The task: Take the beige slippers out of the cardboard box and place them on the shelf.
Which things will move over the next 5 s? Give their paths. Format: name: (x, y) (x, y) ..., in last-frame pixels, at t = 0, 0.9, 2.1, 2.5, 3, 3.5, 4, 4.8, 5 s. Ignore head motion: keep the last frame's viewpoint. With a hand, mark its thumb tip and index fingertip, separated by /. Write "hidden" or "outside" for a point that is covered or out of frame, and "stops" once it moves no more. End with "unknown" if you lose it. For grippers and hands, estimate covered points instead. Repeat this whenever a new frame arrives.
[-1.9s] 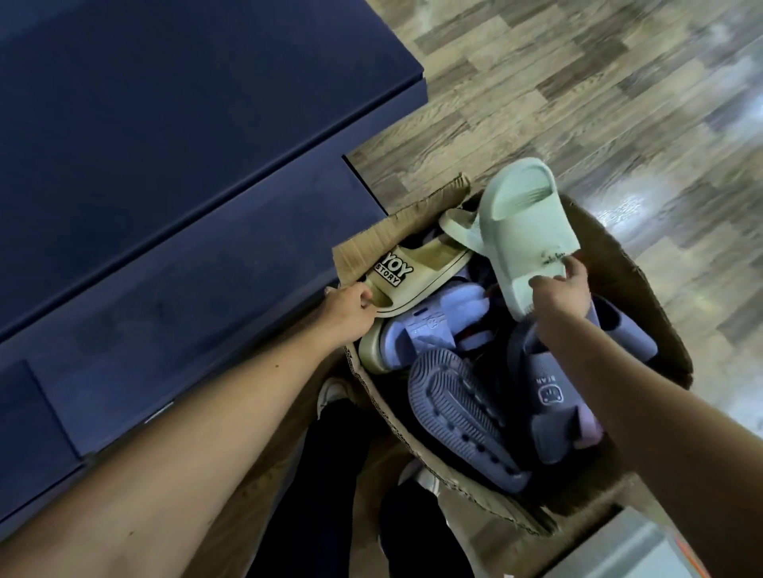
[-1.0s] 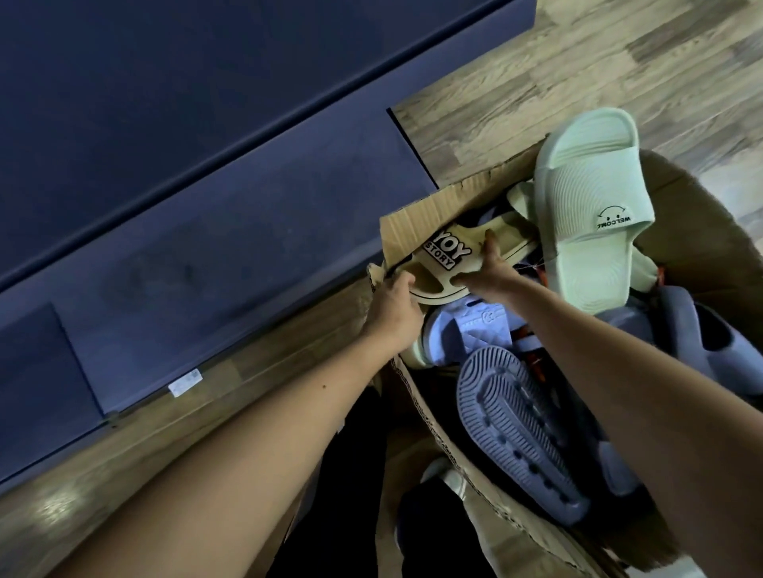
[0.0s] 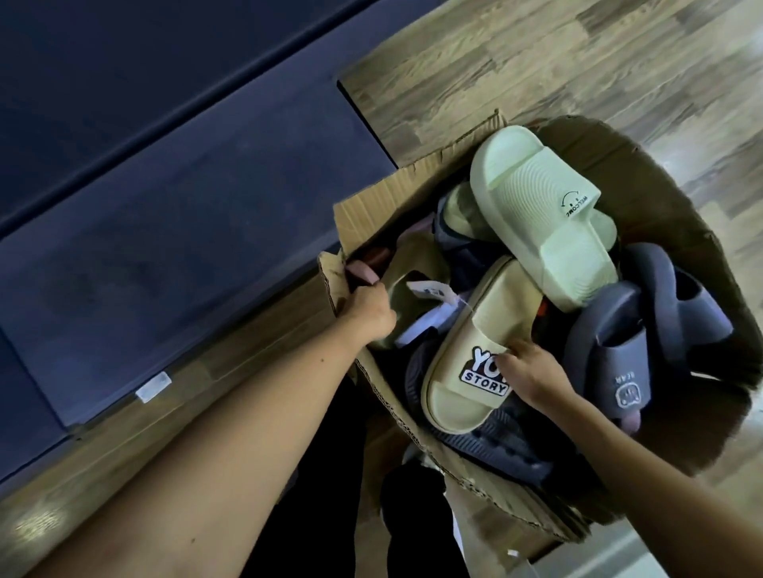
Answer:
beige YOY STORY slipper: (483, 348) (473, 341) (592, 434) (600, 470) (621, 462) (508, 419) stops
pale green smiley slipper: (542, 217) (542, 217) (542, 217) (542, 217) (542, 217) (542, 217) (542, 217) (474, 251) (498, 238)
pale green smiley slipper: (598, 229) (598, 229) (598, 229) (598, 229) (598, 229) (598, 229) (598, 229) (553, 212) (625, 225)
pale green smiley slipper: (409, 284) (421, 279) (387, 442) (445, 390) (441, 352) (425, 326) (416, 298) stops
left hand: (390, 306)/(377, 288) (392, 290)/(367, 273) (287, 396)/(267, 359) (391, 387)/(350, 366) (403, 367)/(369, 352) (399, 365)/(388, 339) (472, 294)/(490, 301) (464, 253)/(475, 261) (495, 248)/(493, 251)
right hand: (501, 355)/(495, 359) (489, 343)/(493, 356) (643, 492)/(632, 478) (655, 525)/(652, 520) (659, 510)/(642, 514) (573, 449)/(570, 451) (586, 302)/(568, 296) (489, 232)/(492, 238) (540, 228)/(540, 245)

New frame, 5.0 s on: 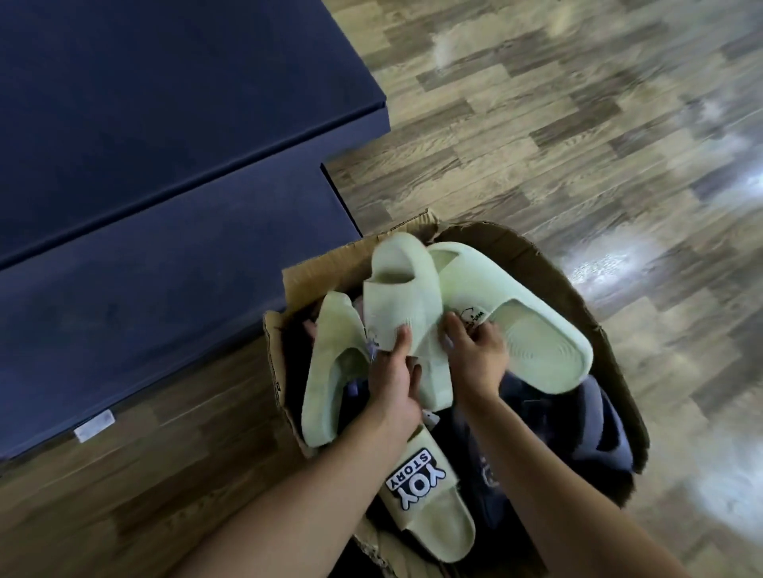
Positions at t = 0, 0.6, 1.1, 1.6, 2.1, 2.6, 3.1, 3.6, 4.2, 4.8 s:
pale green smiley slipper: (510, 316) outside hidden hidden hidden hidden hidden hidden hidden hidden
right hand: (447, 310)/(448, 324) (726, 302)/(642, 273) unknown

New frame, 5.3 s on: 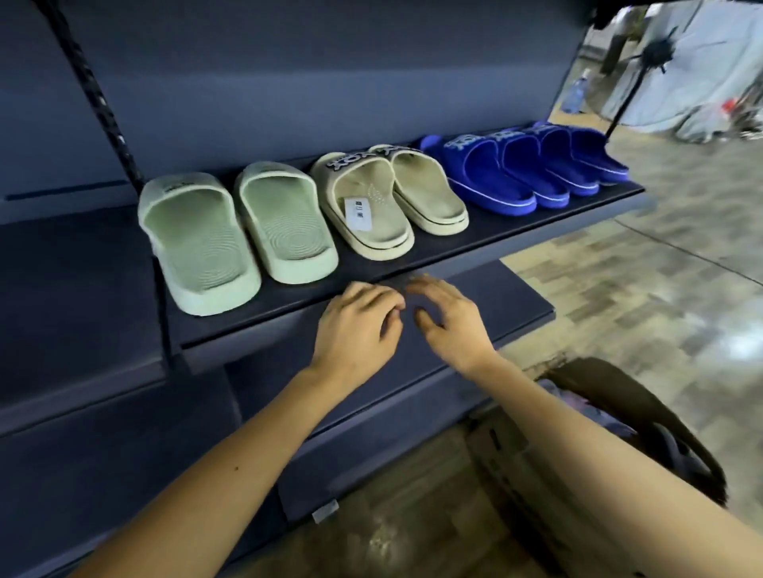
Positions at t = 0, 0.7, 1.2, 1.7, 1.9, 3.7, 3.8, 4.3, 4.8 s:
pale green smiley slipper: hidden (558, 423) (558, 423) (565, 416) (550, 421) (663, 444) (656, 445) (644, 403) (669, 404)
light blue slipper: hidden hidden (572, 434) (572, 434) (569, 432) (587, 429) (592, 427) (609, 413) (609, 413)
left hand: (394, 313)/(398, 313) (756, 455)/(749, 452) (639, 412)/(631, 418) (567, 401)/(563, 402) (548, 407)/(544, 405) (587, 436)/(577, 447) (588, 429)/(576, 441) (608, 384)/(596, 391) (632, 396)/(625, 398)
right hand: (419, 312)/(404, 286) outside (733, 462)/(720, 468) (618, 437)/(604, 431) (586, 436)/(574, 418) (677, 438)/(675, 436) (670, 438)/(667, 433) (666, 410)/(667, 410) (696, 398)/(697, 406)

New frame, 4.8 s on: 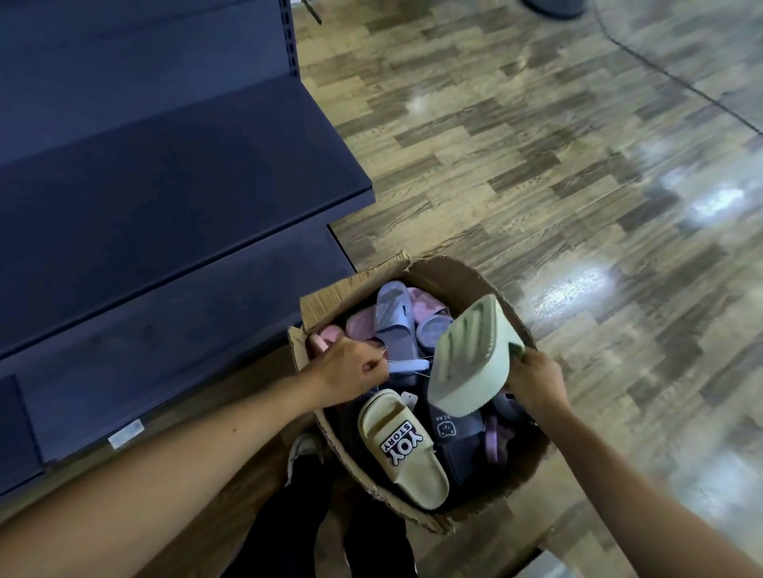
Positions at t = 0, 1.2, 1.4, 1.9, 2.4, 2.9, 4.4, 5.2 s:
pale green smiley slipper: (475, 355) (439, 451) (448, 451) (453, 404) (446, 349) (485, 361) (404, 374) (364, 306)
light blue slipper: (403, 367) (403, 367) (403, 367) (402, 363) (394, 386) (389, 391) (371, 355) (371, 355)
left hand: (388, 360)/(360, 372) (373, 385)/(371, 384) (386, 391)/(386, 385) (392, 381)/(393, 369) (410, 397)/(404, 395) (413, 386)/(411, 365) (428, 375)/(422, 354) (356, 296)/(356, 266)
right hand: (510, 352)/(500, 370) (452, 403)/(443, 401) (442, 406)/(434, 402) (474, 370)/(469, 368) (467, 333)/(466, 330) (504, 377)/(496, 378) (424, 358)/(431, 370) (430, 408)/(437, 395)

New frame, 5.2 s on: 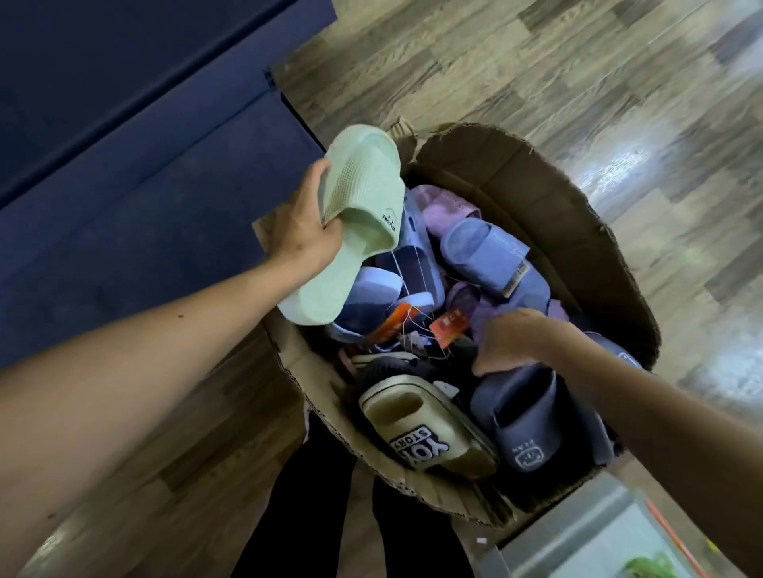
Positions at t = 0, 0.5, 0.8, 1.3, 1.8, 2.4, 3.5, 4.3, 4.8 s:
pale green smiley slipper: (348, 224) (332, 170) (347, 189) (364, 220) (348, 238) (339, 209) (272, 452) hidden hidden
pale green smiley slipper: hidden hidden hidden hidden hidden (457, 327) (704, 457) outside (717, 536)
light blue slipper: (370, 304) (370, 304) (370, 304) (370, 304) (370, 304) (370, 304) (459, 401) (514, 286) (594, 298)
light blue slipper: (495, 265) (495, 265) (495, 265) (495, 265) (495, 265) (519, 265) outside (752, 214) (733, 360)
dark gray bear slipper: (608, 369) (608, 369) (608, 345) (610, 374) (610, 374) hidden hidden hidden hidden
left hand: (332, 209)/(323, 155) (313, 182)/(289, 121) (323, 208)/(314, 143) (343, 233)/(331, 181) (331, 249)/(321, 201) (311, 215)/(292, 146) unknown
right hand: (470, 363)/(477, 338) (467, 359)/(463, 329) (503, 398)/(523, 407) (444, 325)/(467, 330) (461, 338)/(468, 332) (473, 339)/(492, 328) outside outside outside

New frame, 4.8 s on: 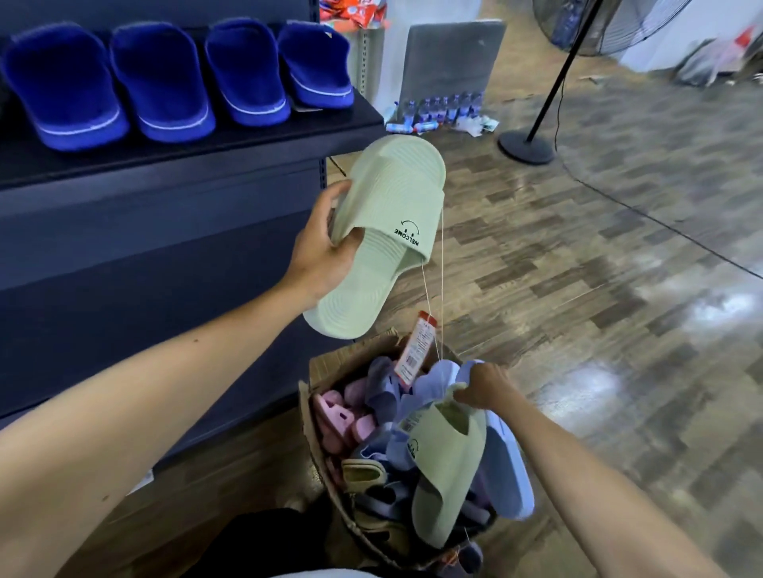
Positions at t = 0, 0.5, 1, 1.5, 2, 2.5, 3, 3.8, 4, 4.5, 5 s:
pale green smiley slipper: (379, 232) (402, 278) (403, 257) (367, 272) (291, 331) outside hidden outside outside outside outside
pale green smiley slipper: (447, 465) (465, 398) (467, 322) (465, 343) (401, 378) (25, 475) outside outside outside outside outside
light blue slipper: (427, 393) (458, 348) (430, 479) (430, 479) (430, 479) hidden hidden hidden hidden hidden hidden
light blue slipper: (501, 447) (512, 426) (523, 361) (446, 425) (446, 425) hidden hidden hidden hidden hidden hidden
left hand: (358, 231)/(352, 183) (387, 267)/(383, 224) (379, 242)/(367, 202) (350, 254)/(338, 211) (256, 309)/(246, 258) outside unknown
right hand: (453, 386)/(472, 379) (476, 377)/(493, 367) (479, 371)/(500, 345) (499, 280)/(503, 266) (408, 264)/(402, 249) outside outside outside outside outside outside

